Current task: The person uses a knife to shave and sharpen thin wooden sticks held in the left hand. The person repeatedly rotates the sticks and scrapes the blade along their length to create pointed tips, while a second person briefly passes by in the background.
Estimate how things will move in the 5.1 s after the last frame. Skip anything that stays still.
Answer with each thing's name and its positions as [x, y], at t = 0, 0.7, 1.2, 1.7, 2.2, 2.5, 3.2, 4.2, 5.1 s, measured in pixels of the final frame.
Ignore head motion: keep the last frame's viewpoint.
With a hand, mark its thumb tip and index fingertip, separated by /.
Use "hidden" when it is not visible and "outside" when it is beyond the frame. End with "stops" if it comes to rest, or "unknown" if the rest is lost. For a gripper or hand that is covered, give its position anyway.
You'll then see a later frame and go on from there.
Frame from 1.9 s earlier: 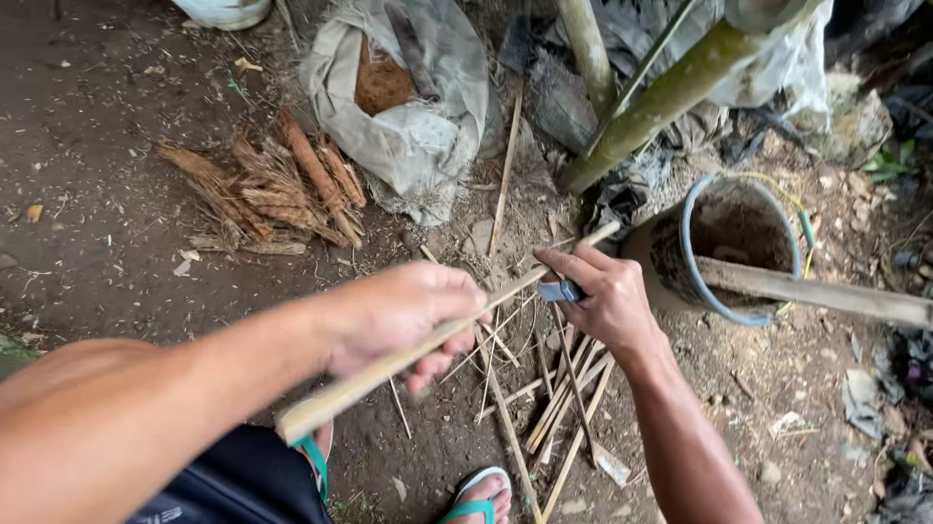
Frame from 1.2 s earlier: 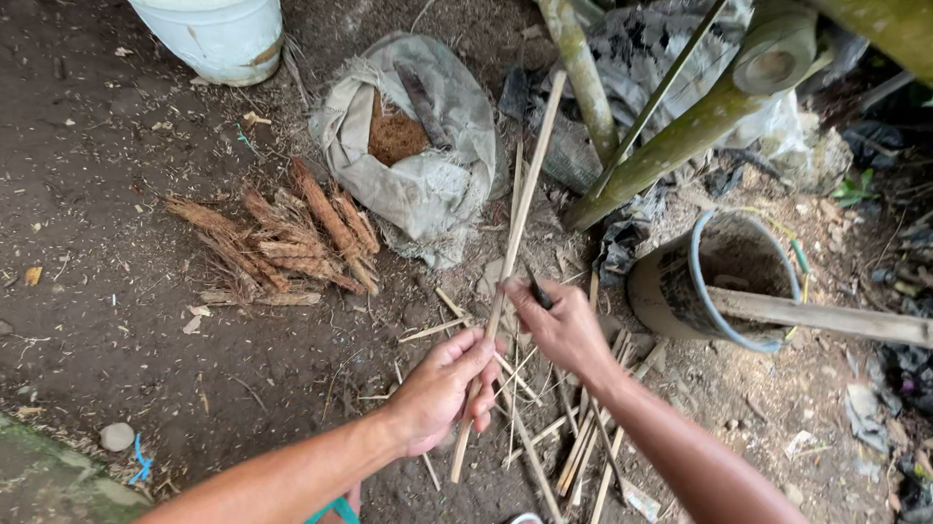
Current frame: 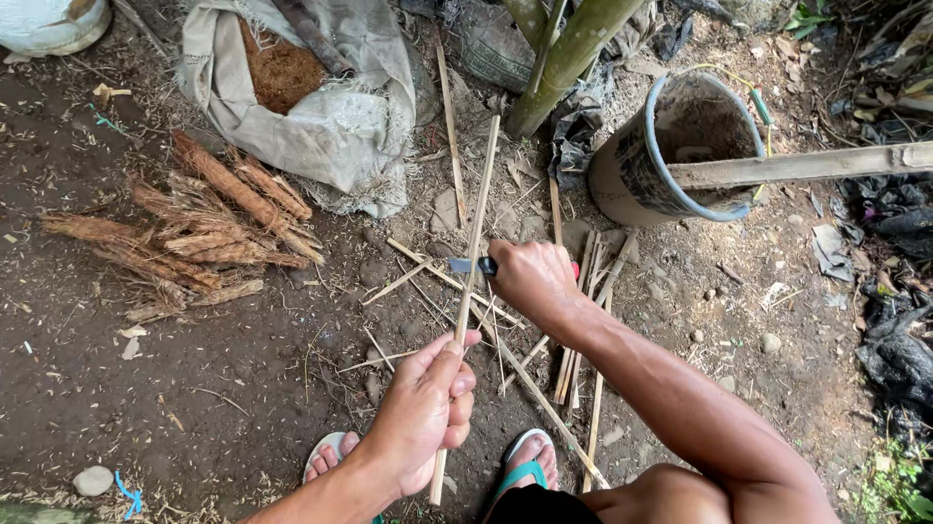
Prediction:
long thin bamboo stick: [465, 306] [463, 320] [472, 312] [436, 309] [442, 323] [447, 323] [467, 348] [451, 306] [487, 340]
small knife with black and red handle: [503, 266] [515, 227] [588, 196] [456, 347] [482, 298] [490, 274] [551, 207] [501, 278] [562, 213]
left hand: [459, 348]/[482, 340] [452, 363]/[473, 358] [431, 418]/[452, 404] [431, 376]/[445, 371] [442, 379]/[454, 356] [445, 376]/[457, 352] [454, 398]/[466, 369] [436, 373]/[434, 347] [456, 422]/[464, 389]
right hand: [501, 256]/[509, 275] [516, 223]/[518, 234] [585, 201]/[594, 213] [454, 336]/[466, 343] [482, 289]/[492, 307] [492, 272]/[501, 287] [560, 206]/[557, 222] [490, 282]/[502, 284] [563, 219]/[559, 228]

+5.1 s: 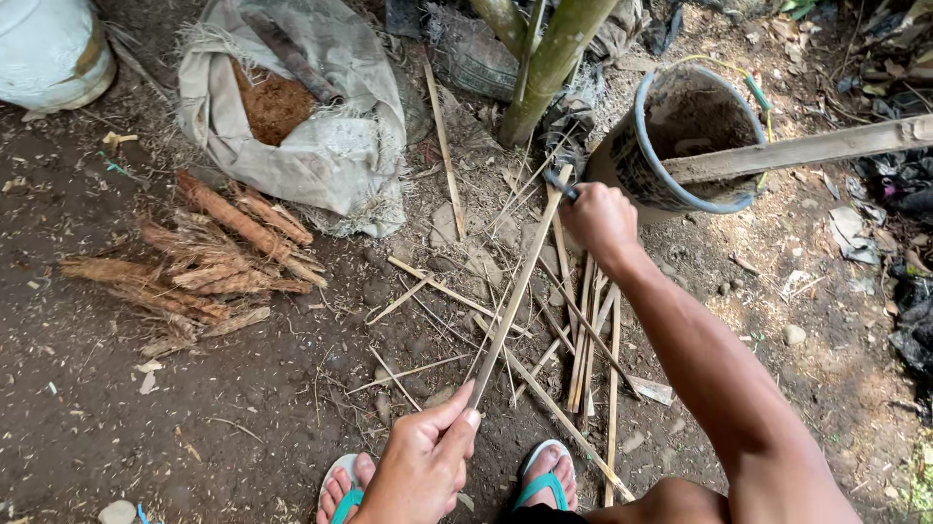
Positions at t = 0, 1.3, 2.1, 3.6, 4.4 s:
long thin bamboo stick: [503, 335] [472, 299] [504, 306] [520, 337] [443, 293]
small knife with black and red handle: [577, 196] [501, 259] [617, 174] [602, 177] [472, 311]
left hand: [474, 423]/[482, 388] [471, 378]/[476, 342] [473, 412]/[480, 377] [482, 417]/[495, 382] [441, 352]/[464, 344]
right hand: [579, 202]/[575, 213] [496, 253]/[510, 270] [601, 177]/[595, 190] [606, 182]/[600, 189] [469, 295]/[482, 304]

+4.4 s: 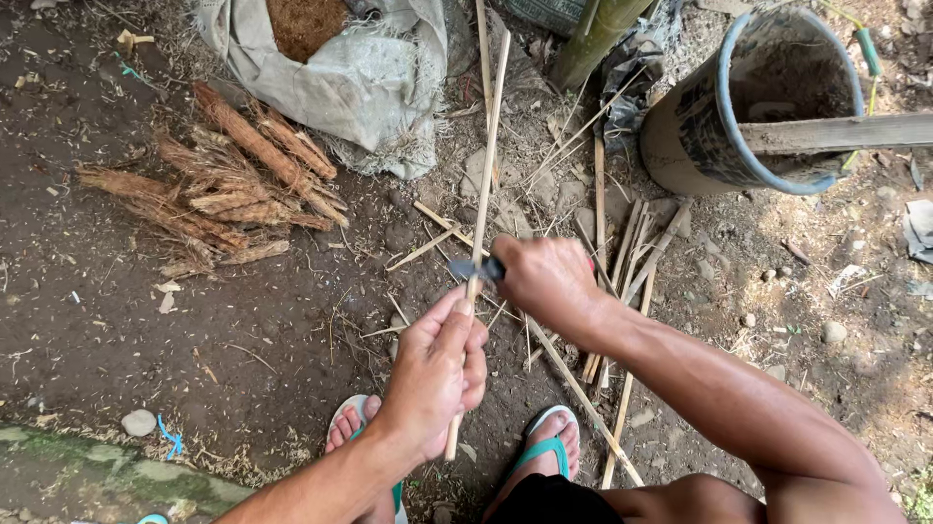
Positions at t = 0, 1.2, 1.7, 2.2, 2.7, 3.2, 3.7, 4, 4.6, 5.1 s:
long thin bamboo stick: [478, 247] [517, 213] [539, 211] [490, 253] [495, 258] [508, 278] [495, 267] [481, 230] [517, 271] [545, 296]
small knife with black and red handle: [504, 269] hidden [575, 257] [519, 266] [542, 208] [601, 128] [644, 131] [516, 288] [564, 195] [687, 132]
left hand: [469, 312]/[494, 306] [506, 242]/[519, 231] [514, 306]/[543, 292] [486, 325]/[500, 301] [489, 328]/[508, 314] [491, 352]/[505, 313] [471, 341]/[492, 323] [466, 310]/[488, 309] [491, 338]/[514, 344] [500, 376]/[520, 386]

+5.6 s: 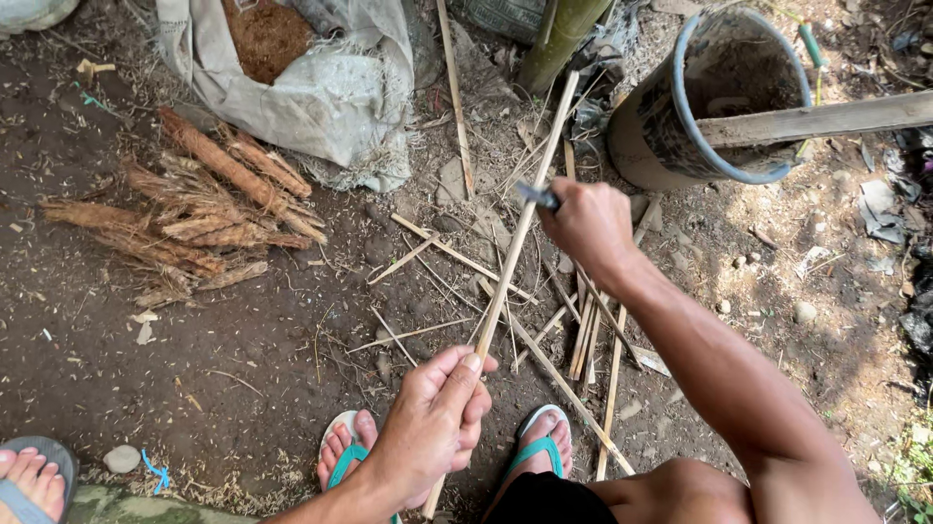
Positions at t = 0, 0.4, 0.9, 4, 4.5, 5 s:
long thin bamboo stick: [500, 294] [549, 325] [462, 256] hidden [364, 237] [343, 319]
small knife with black and red handle: [554, 202] [533, 239] [503, 288] hidden hidden hidden
left hand: [475, 365]/[495, 374] [497, 398]/[514, 411] [451, 322]/[472, 332] unknown
right hand: [553, 194]/[563, 217] [661, 143]/[651, 160] [495, 283]/[501, 285] unknown

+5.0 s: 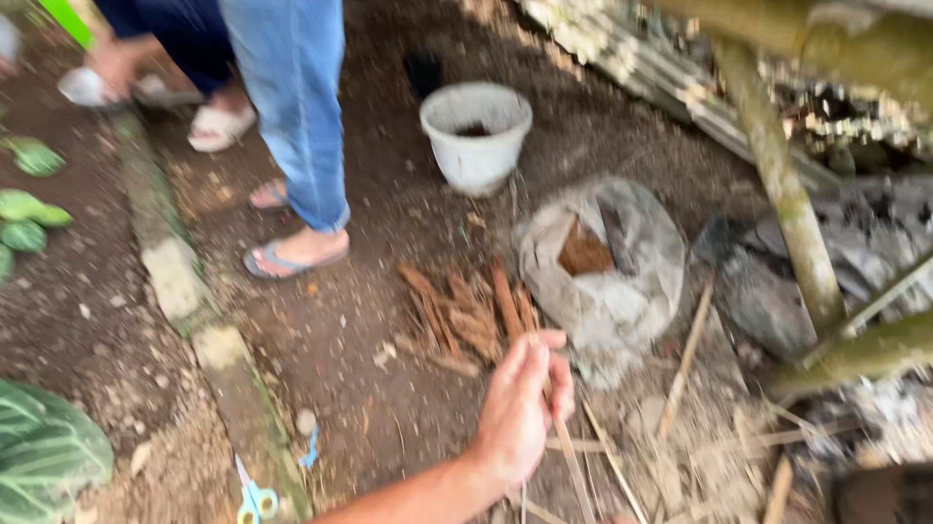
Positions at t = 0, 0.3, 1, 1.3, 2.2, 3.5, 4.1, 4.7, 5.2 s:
long thin bamboo stick: [571, 458] [576, 480] [570, 499] [570, 504] [568, 512] [565, 511] [578, 441] [575, 487] [574, 485]
small knife with black and red handle: hidden outside outside outside outside outside [678, 502] [683, 447] [676, 451]
left hand: [541, 347]/[566, 343] [532, 344]/[577, 344] [544, 362]/[574, 363] [548, 363]/[578, 368] [554, 373]/[583, 371] [545, 382]/[578, 369] [586, 443]/[607, 439] [589, 487]/[614, 452] [585, 497]/[614, 460]
right hand: [578, 510]/[579, 509] outside outside outside outside outside [677, 515]/[662, 457] [680, 469]/[686, 429] [660, 473]/[661, 434]

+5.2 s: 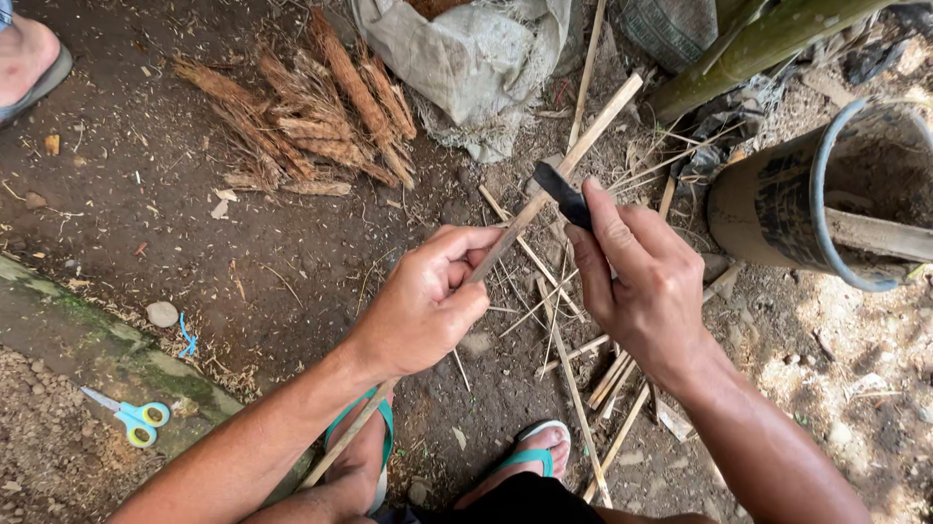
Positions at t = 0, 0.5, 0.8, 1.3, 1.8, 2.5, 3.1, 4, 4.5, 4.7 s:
long thin bamboo stick: [469, 284] [471, 278] [473, 277] [463, 289] [524, 283] [526, 248] [519, 232] [492, 236] [475, 234] [463, 233]
small knife with black and red handle: [577, 213] [530, 264] [539, 253] [515, 270] [641, 223] [529, 277] [530, 258] [483, 323] [482, 322] [472, 364]
left hand: [483, 293]/[510, 242] [441, 258]/[475, 250] [444, 262]/[476, 254] [448, 261]/[474, 252] [489, 303]/[509, 293] [480, 297]/[500, 275] [448, 268]/[501, 266] [475, 249]/[512, 249] [463, 234]/[497, 240] [452, 229]/[486, 232]
right hand: [560, 242]/[559, 198] [541, 272]/[537, 233] [535, 279]/[536, 237] [544, 262]/[532, 225] [599, 211]/[589, 227] [550, 277]/[557, 271] [540, 272]/[539, 260] [500, 326]/[501, 294] [491, 336]/[489, 310] [477, 375]/[473, 349]

